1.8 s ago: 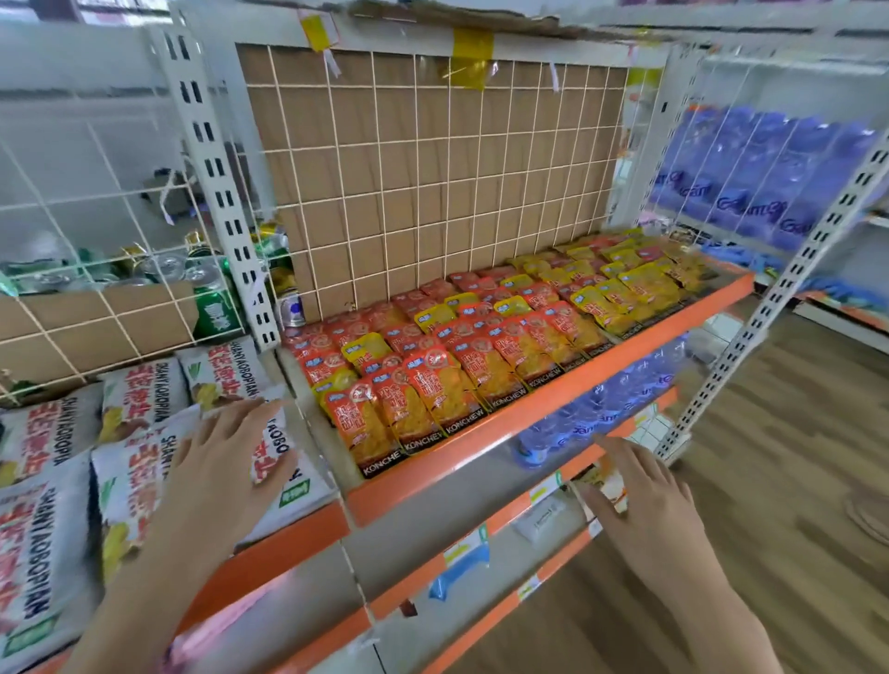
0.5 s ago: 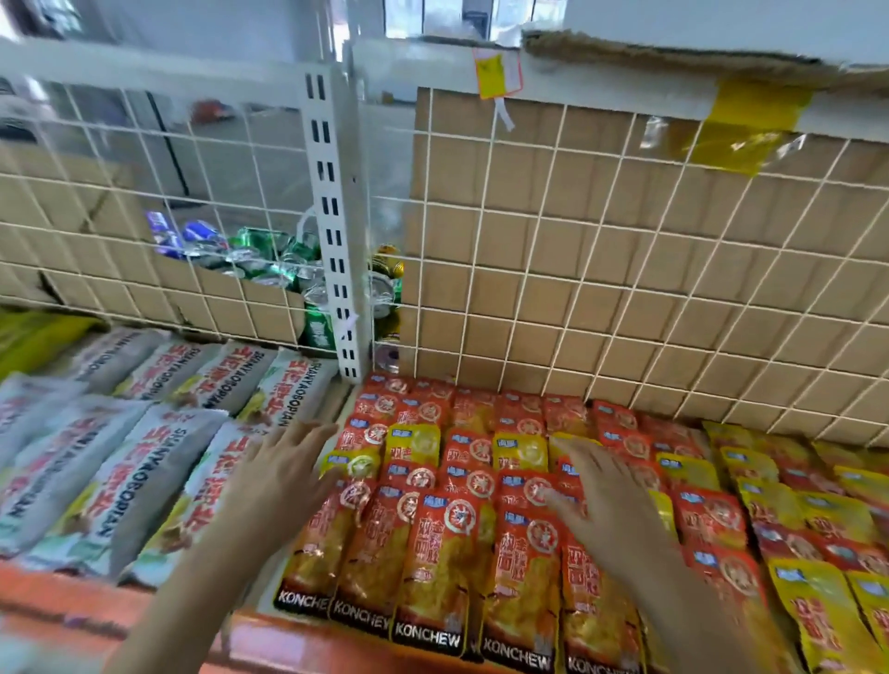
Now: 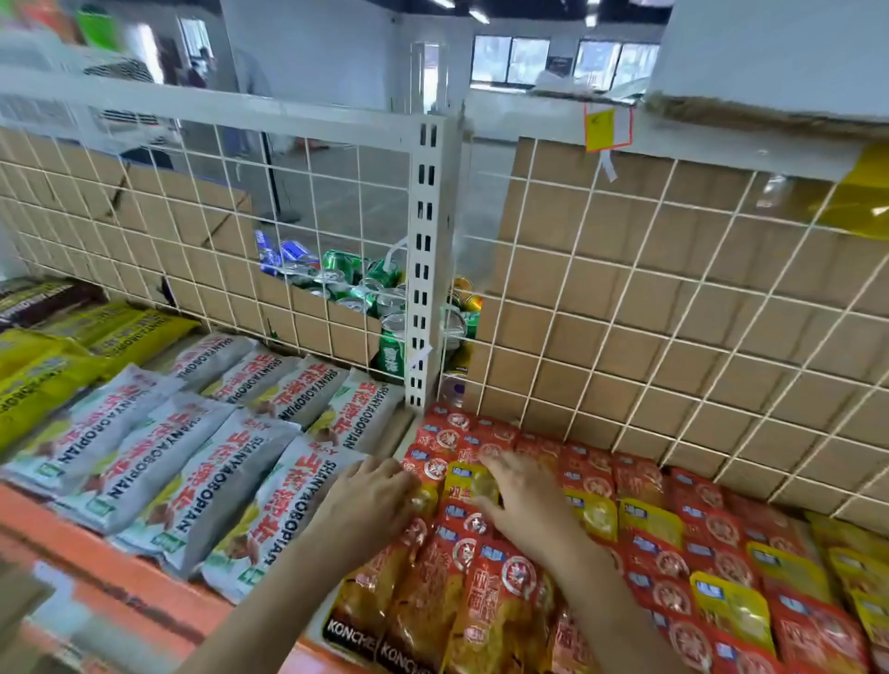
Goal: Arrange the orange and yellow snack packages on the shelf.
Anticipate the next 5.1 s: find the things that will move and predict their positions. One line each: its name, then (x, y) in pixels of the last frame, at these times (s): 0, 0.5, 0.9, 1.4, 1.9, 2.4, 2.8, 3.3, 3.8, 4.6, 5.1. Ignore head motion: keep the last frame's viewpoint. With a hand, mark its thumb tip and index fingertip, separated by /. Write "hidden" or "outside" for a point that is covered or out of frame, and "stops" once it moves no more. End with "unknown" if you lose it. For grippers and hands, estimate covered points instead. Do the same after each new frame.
yellow Konchew snack packet: (422, 497) (419, 497) (419, 483) (405, 436) (397, 516) (565, 673) outside outside outside outside outside
yellow Konchew snack packet: (467, 484) (470, 485) (469, 474) (482, 426) (633, 634) outside hidden hidden outside outside outside
left hand: (426, 488)/(429, 462) (416, 480)/(422, 459) (415, 449)/(422, 449) (387, 399)/(392, 401) (403, 444)/(405, 446) (571, 560)/(596, 585) outside outside outside outside outside
right hand: (467, 488)/(475, 444) (462, 498)/(475, 453) (477, 440)/(481, 440) (515, 393)/(516, 400) (678, 563)/(676, 563) outside unknown

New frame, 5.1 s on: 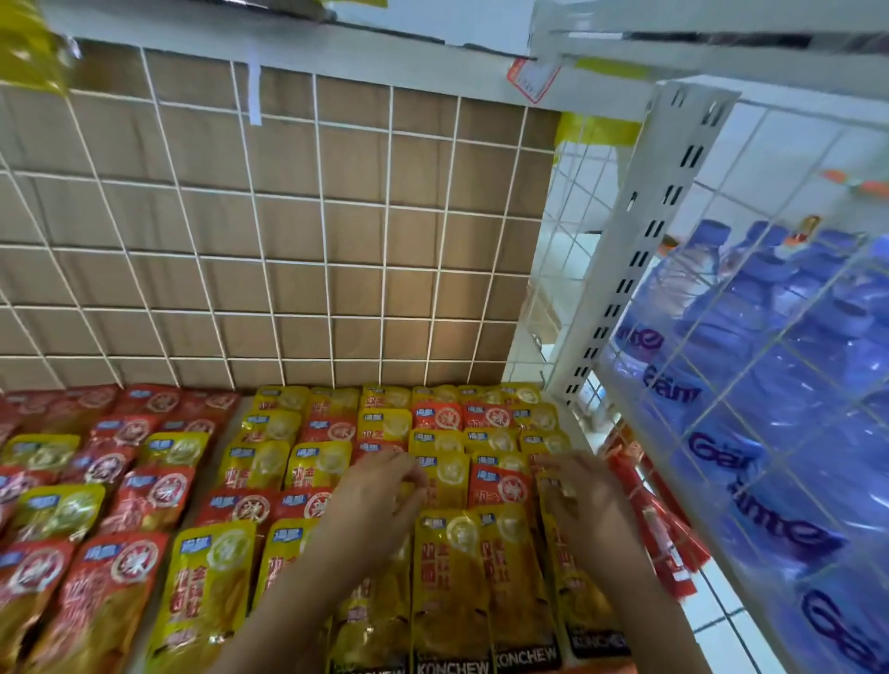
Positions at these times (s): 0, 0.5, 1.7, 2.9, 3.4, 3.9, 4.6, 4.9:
orange Konchew snack packet: (306, 504) (306, 504) (317, 443) outside outside outside outside outside
orange Konchew snack packet: (499, 488) (499, 488) (492, 431) (226, 613) outside outside outside outside
left hand: (427, 481)/(430, 478) (326, 501)/(313, 468) (312, 390)/(318, 394) outside outside outside outside outside
right hand: (539, 479)/(533, 463) (483, 479)/(488, 441) (510, 380)/(506, 387) (267, 508)/(228, 522) (114, 636)/outside outside outside outside

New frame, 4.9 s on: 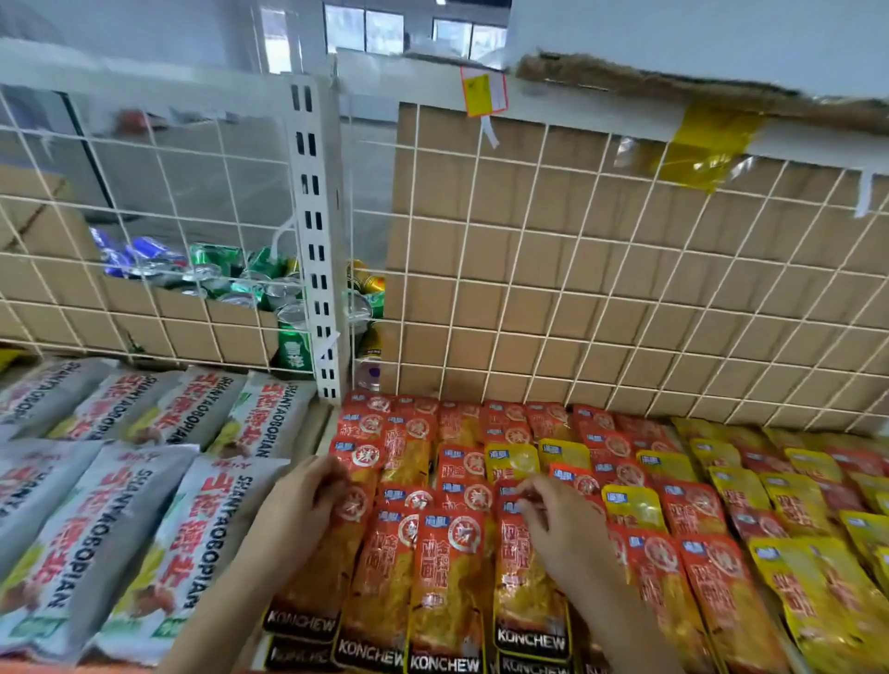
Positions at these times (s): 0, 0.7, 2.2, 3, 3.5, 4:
orange Konchew snack packet: (320, 563) (335, 570) (362, 568) stops
orange Konchew snack packet: (529, 570) (531, 596) (667, 652) stops
orange Konchew snack packet: (447, 586) (447, 586) (456, 600) (461, 601) (468, 600) (576, 557)
left hand: (343, 481)/(350, 483) (348, 494)/(345, 483) (498, 522)/(486, 497) (464, 514)/(462, 511) (479, 511)/(473, 509) (491, 517)/(486, 489)
right hand: (514, 490)/(507, 484) (539, 523)/(526, 508) (556, 533)/(518, 498) (497, 568)/(479, 529) (492, 558)/(488, 505) (576, 529)/(586, 501)

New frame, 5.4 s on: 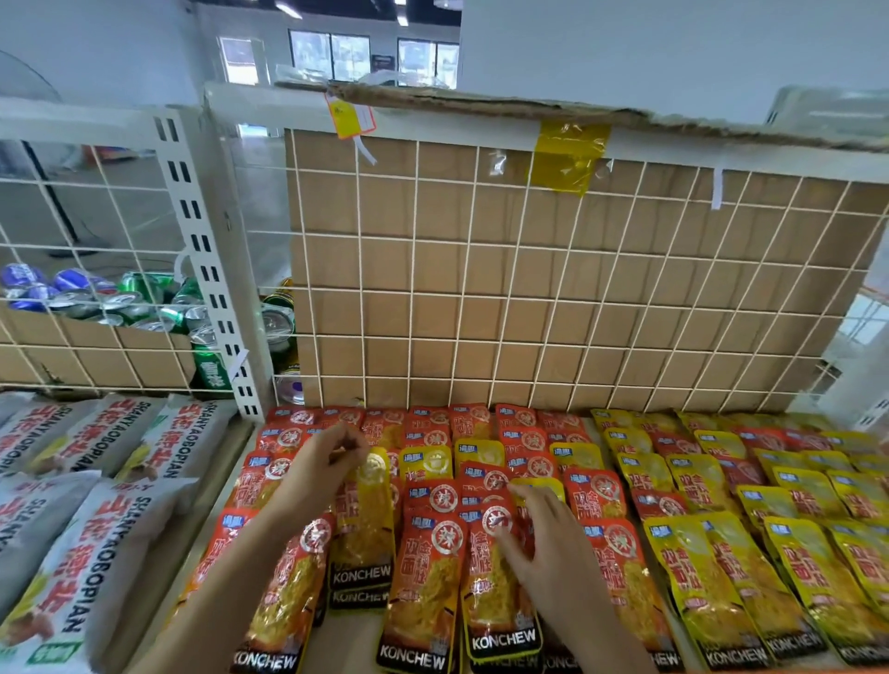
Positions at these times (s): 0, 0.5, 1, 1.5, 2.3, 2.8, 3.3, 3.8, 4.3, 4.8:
yellow Konchew snack packet: (363, 520) (342, 470) (306, 510) (294, 512) (361, 594) (596, 671) outside (780, 583) (749, 591) (712, 599)
yellow Konchew snack packet: (425, 463) (425, 463) (420, 463) (433, 409) (640, 669) outside outside outside outside outside
left hand: (359, 452)/(366, 458) (332, 399)/(335, 410) (315, 433)/(314, 444) (303, 433)/(305, 443) (385, 496)/(392, 503) (582, 550)/(613, 565) (743, 572)/(798, 584) (733, 501)/(777, 502) (741, 535)/(738, 520) (695, 497)/(681, 487)
right hand: (489, 518)/(500, 469) (456, 448)/(450, 424) (413, 453)/(424, 441) (456, 367)/(459, 371) (666, 574)/(667, 586) outside outside outside outside (879, 505)/(874, 489)

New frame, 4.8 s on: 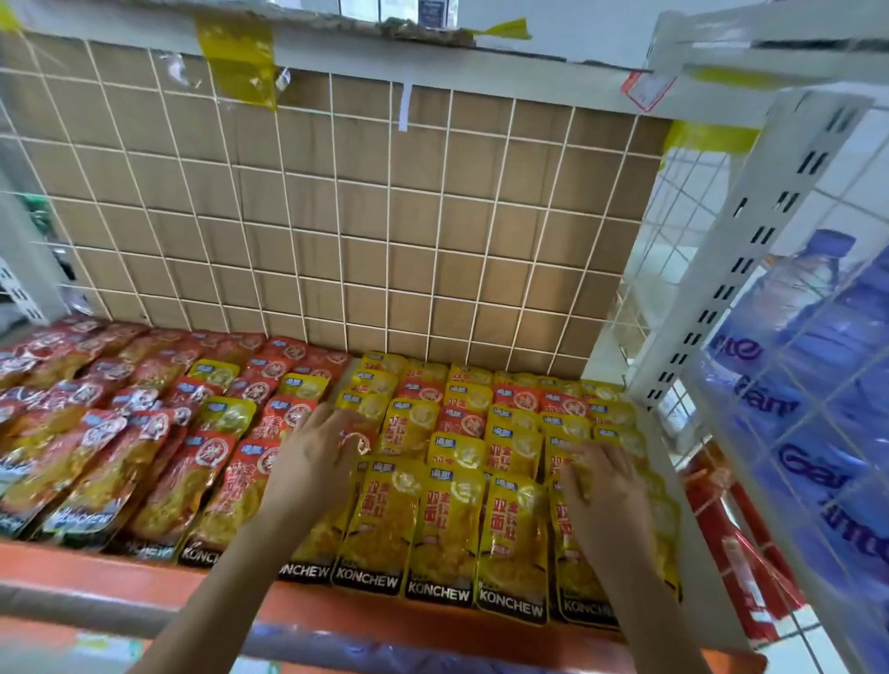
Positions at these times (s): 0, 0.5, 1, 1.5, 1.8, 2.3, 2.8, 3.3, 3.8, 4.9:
orange Konchew snack packet: (356, 442) hidden hidden hidden (358, 438) (356, 410) (321, 415) (162, 600) (10, 548) (10, 460)
orange Konchew snack packet: (461, 422) (461, 422) (461, 422) (455, 424) (459, 416) (454, 380) (466, 424) (396, 535) (231, 482) (31, 440)
left hand: (357, 432)/(362, 424) (377, 422)/(362, 401) (378, 421)/(366, 415) (377, 420)/(367, 414) (373, 415)/(359, 420) (370, 380)/(364, 385) (332, 339)/(317, 343) (208, 478)/(173, 490) (60, 440)/(35, 455) (52, 395)/(67, 388)
right hand: (566, 469)/(562, 452) (457, 409)/(465, 387) (446, 416)/(458, 389) (442, 428)/(453, 400) (445, 404)/(447, 403) (474, 339)/(469, 343) (491, 356)/(488, 364) (409, 449)/(397, 452) (259, 408)/(240, 410) (99, 378)/(77, 381)

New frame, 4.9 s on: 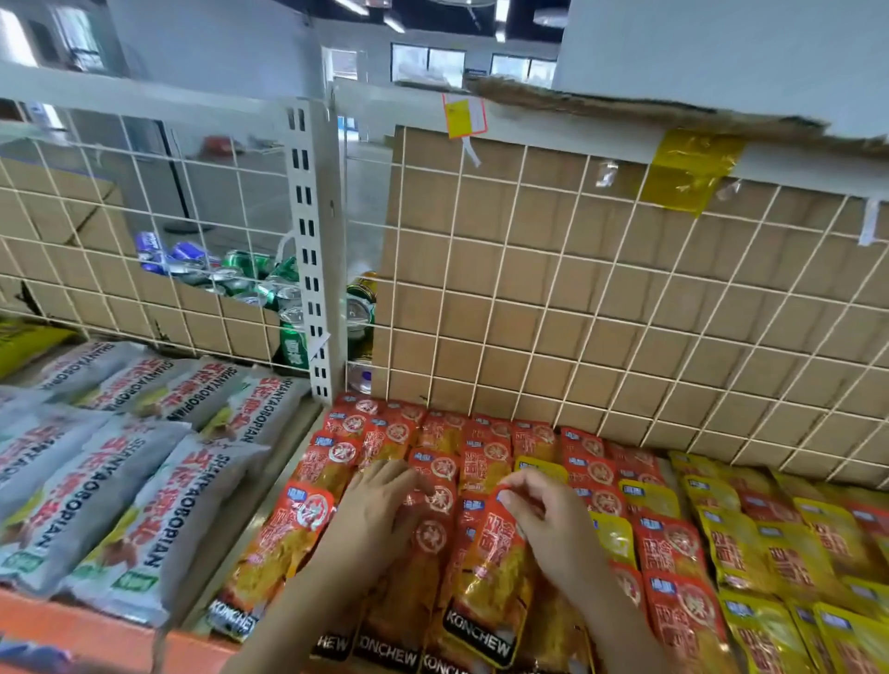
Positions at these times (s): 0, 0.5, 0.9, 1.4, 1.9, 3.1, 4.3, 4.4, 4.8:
orange Konchew snack packet: (406, 584) (336, 575) (338, 588) hidden hidden hidden hidden hidden hidden
orange Konchew snack packet: (490, 577) (425, 580) (426, 587) hidden hidden hidden hidden hidden hidden
yellow Konchew snack packet: (542, 470) (542, 470) (542, 470) (542, 470) (547, 475) (555, 436) (791, 629) (826, 645) outside
yellow Konchew snack packet: (611, 536) (611, 536) (611, 536) (611, 536) (601, 536) (665, 514) outside outside outside
left hand: (431, 503)/(434, 493) (363, 502)/(368, 498) (398, 500)/(404, 496) (541, 463)/(552, 444) (549, 464)/(548, 449) (535, 383)/(548, 391) (782, 536)/(809, 537) (804, 547)/(837, 559) outside
right hand: (497, 491)/(493, 497) (416, 496)/(423, 492) (504, 492)/(505, 475) (635, 539)/(606, 492) (588, 534)/(599, 512) (680, 473)/(696, 483) outside outside outside

